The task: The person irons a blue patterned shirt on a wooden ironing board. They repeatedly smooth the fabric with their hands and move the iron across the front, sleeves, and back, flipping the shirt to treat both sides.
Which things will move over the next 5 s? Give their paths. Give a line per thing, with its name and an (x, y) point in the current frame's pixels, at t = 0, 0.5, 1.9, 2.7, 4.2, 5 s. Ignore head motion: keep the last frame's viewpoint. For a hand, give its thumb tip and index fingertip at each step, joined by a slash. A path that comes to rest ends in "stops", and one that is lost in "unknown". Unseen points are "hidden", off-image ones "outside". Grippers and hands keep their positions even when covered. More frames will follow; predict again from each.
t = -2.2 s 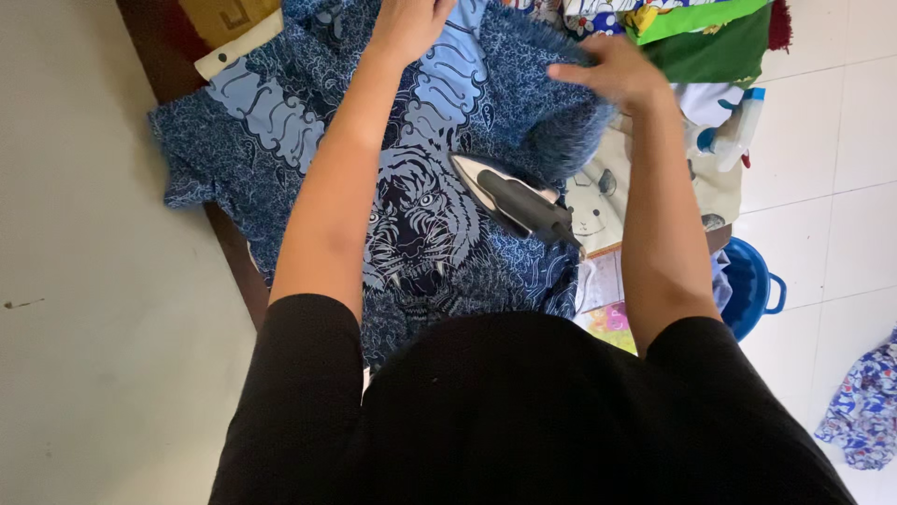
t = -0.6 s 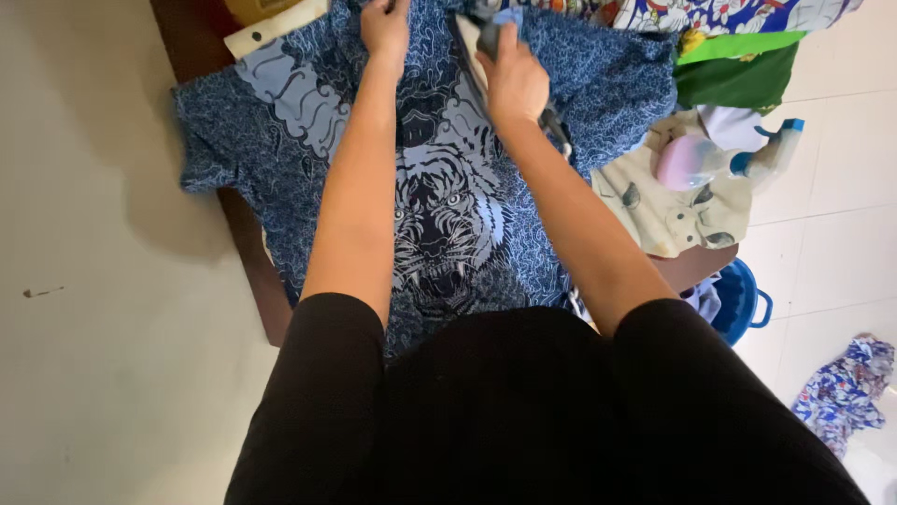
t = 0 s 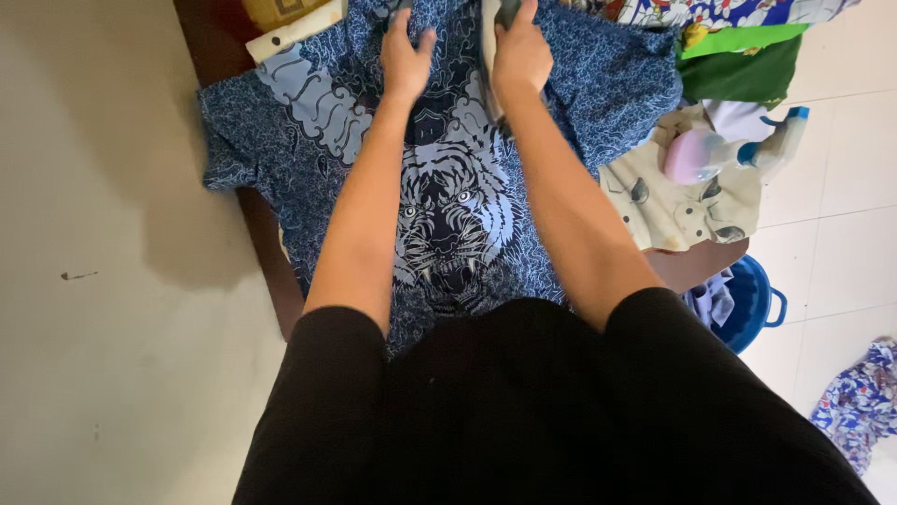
blue tiger-print shirt: (442, 175) (432, 199) (432, 199) (432, 199) (432, 199) (431, 216)
grey and white clothes iron: (502, 56) (543, 124) (537, 264) (454, 352) (676, 358) (701, 414)
left hand: (428, 30)/(410, 21) (423, 155)/(402, 144) (449, 309)/(438, 314) (457, 330)/(445, 330) (524, 344)/(512, 334) (605, 410)/(596, 355)
right hand: (498, 26)/(531, 13) (538, 98)/(566, 96) (527, 219)/(552, 205) (450, 285)/(469, 265) (633, 266)/(670, 261) (572, 160)/(588, 154)

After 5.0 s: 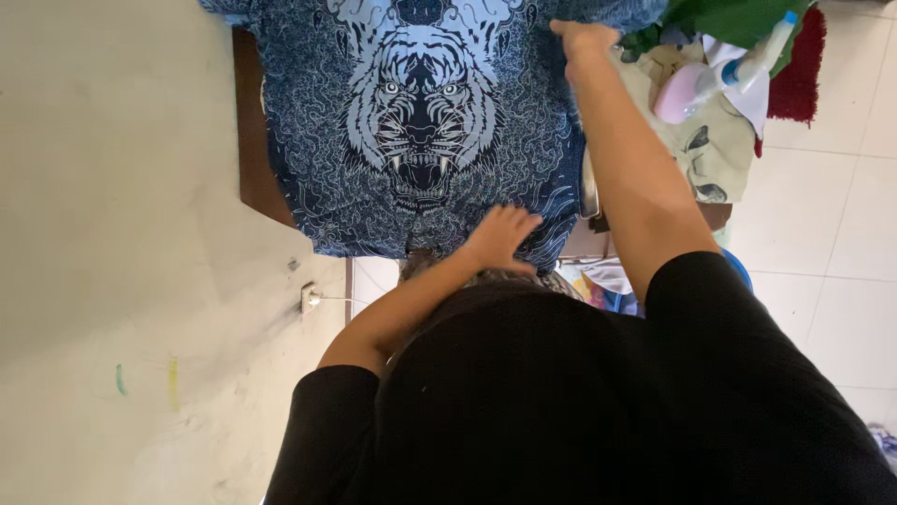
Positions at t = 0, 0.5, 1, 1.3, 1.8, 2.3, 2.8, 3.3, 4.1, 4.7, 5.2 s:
blue tiger-print shirt: (418, 101) (410, 96) (455, 116) (463, 113) (476, 115) (483, 108) (482, 101) (471, 58) (489, 44) (494, 35) (467, 22)
grey and white clothes iron: (591, 189) (591, 189) (620, 198) (637, 202) (669, 212) (572, 47) (406, 48) outside outside outside outside
left hand: (534, 272)/(537, 218) (514, 245)/(511, 238) (552, 263)/(560, 245) (460, 170)/(457, 159) (344, 124)/(308, 118) (341, 62)/(330, 63) (318, 39)/(311, 42) (298, 41)/(272, 40) outside outside outside
right hand: (552, 24)/(570, 30) outside (613, 31)/(644, 25) (612, 144)/(619, 136) (700, 172)/(727, 165) (587, 33)/outside (402, 64)/(391, 24) outside outside outside outside

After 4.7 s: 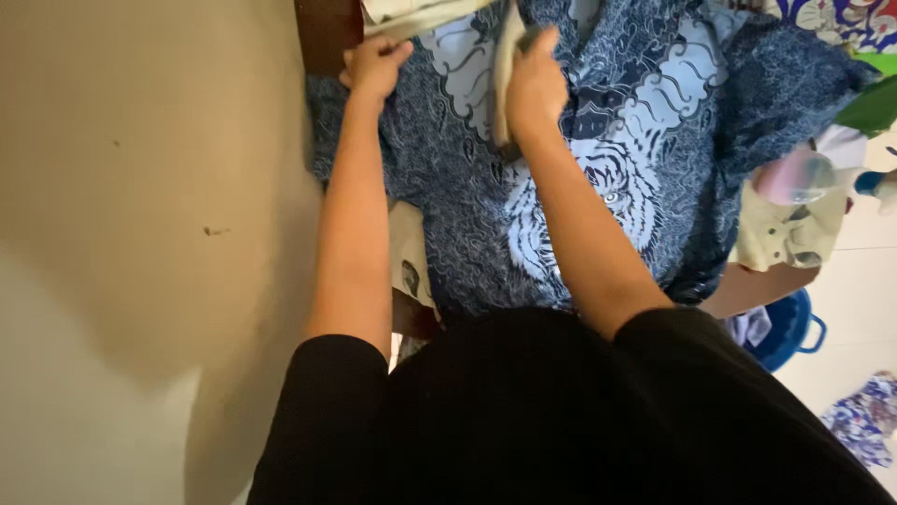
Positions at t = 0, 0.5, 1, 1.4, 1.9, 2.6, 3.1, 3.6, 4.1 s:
blue tiger-print shirt: (589, 161) (580, 167) (554, 232) (588, 233) (569, 238) (566, 233) (571, 242) (571, 242) (562, 219)
grey and white clothes iron: (516, 77) (509, 148) (556, 196) (497, 249) (475, 303) (460, 292) (645, 233) (737, 288) (747, 252)
left hand: (410, 50)/(397, 48) (416, 129)/(387, 117) (421, 214)/(409, 220) (411, 213)/(396, 220) (397, 204)/(385, 202) (397, 206)/(386, 198) (543, 288)/(539, 263) (547, 280)/(544, 257) (440, 223)/(415, 223)
right hand: (517, 39)/(547, 33) (510, 135)/(532, 120) (540, 171)/(569, 157) (493, 248)/(503, 231) (458, 309)/(469, 293) (447, 299)/(462, 281) (639, 222)/(673, 220) (732, 274)/(770, 282) (755, 244)/(786, 249)

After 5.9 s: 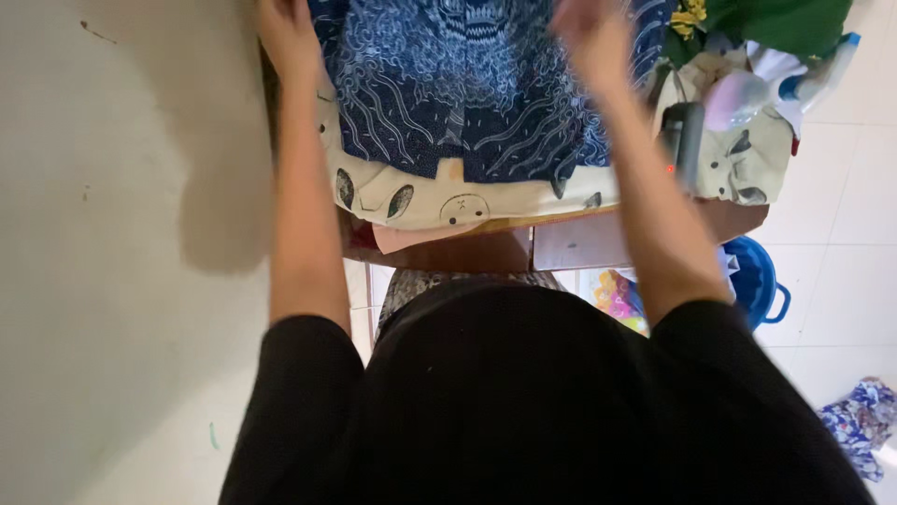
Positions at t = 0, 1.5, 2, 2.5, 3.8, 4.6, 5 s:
blue tiger-print shirt: (469, 63) (484, 75) (486, 79) (465, 83) (456, 67) (449, 64) (457, 62)
left hand: (304, 15)/(295, 14) (384, 155)/(372, 119) (339, 133)/(338, 116) (295, 163)/(272, 148) (429, 168)/(430, 155) (456, 100)/(446, 91) (458, 121)/(442, 90)
right hand: (548, 46)/(545, 45) (509, 108)/(507, 111) (497, 122)/(500, 123) (465, 173)/(469, 154) (466, 163)/(470, 151) (572, 144)/(595, 136) (578, 160)/(592, 143)

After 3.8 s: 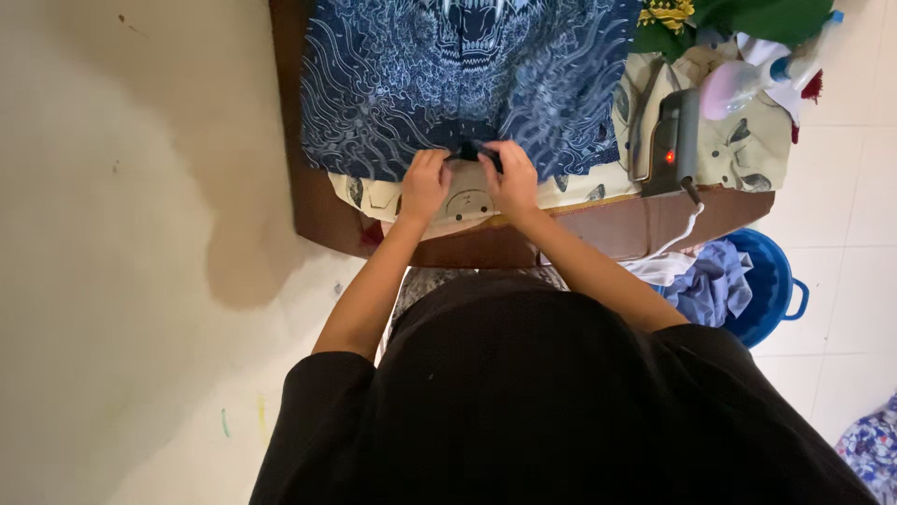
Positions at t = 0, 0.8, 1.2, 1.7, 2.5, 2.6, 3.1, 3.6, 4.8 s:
blue tiger-print shirt: (469, 67) (458, 67) (465, 64) (458, 81) stops
grey and white clothes iron: (666, 137) (666, 137) (666, 137) (666, 137) (666, 137) (666, 137) (666, 137) (666, 137) (523, 156)
pink spray bottle: (757, 81) (757, 81) (757, 81) (753, 74) (642, 219) (639, 223) (602, 198) (732, 93) (730, 104)
left hand: (444, 168)/(445, 156) (468, 102)/(458, 95) (471, 122)/(455, 91) (566, 204)/(569, 179) (494, 158)/(491, 160) (486, 156)/(485, 158) (445, 176)/(446, 177) (544, 168)/(543, 166) (461, 123)/(453, 125)
right hand: (481, 159)/(486, 147) (583, 141)/(607, 132) (590, 155)/(604, 139) (728, 69)/(793, 43) (593, 168)/(599, 157) (584, 175)/(593, 166) (557, 143)/(561, 127) (721, 71)/(789, 46) (508, 142)/(534, 130)

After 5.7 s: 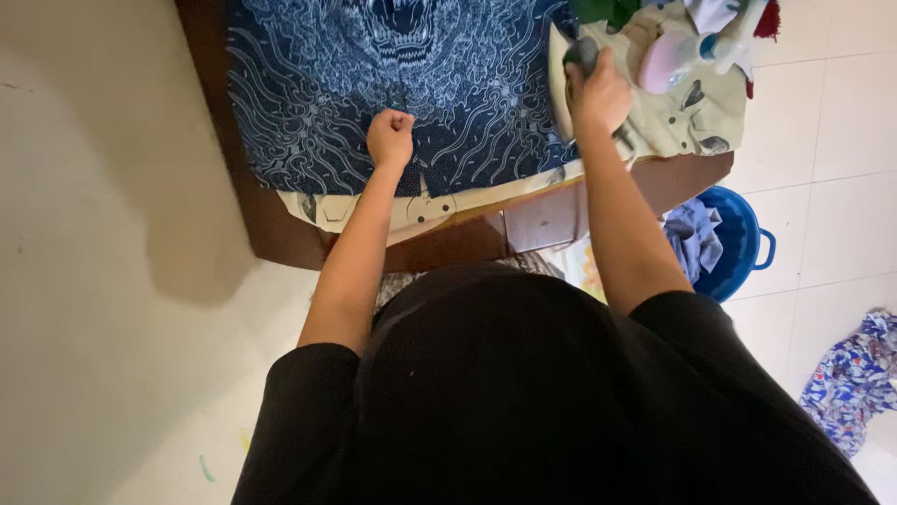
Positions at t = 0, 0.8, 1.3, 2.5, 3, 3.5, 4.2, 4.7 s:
blue tiger-print shirt: (404, 73) (404, 73) (404, 73) (426, 75) (416, 83) (417, 83) (407, 97) (407, 97)
grey and white clothes iron: (577, 87) (513, 51) (568, 100) (338, 70) (338, 189) (296, 187) (317, 195) (425, 150)
left hand: (410, 115)/(404, 120) (407, 121)/(402, 127) (419, 132)/(407, 127) (241, 188)/(244, 195) (247, 200)/(247, 202) (239, 204)/(239, 204) (241, 204)/(234, 187) (296, 163)/(298, 155)
right hand: (565, 69)/(597, 62) (506, 33)/(530, 28) (555, 88)/(582, 84) (325, 58)/(346, 43) (326, 179)/(338, 163) (298, 176)/(294, 158) (301, 197)/(321, 179) (408, 160)/(416, 138)

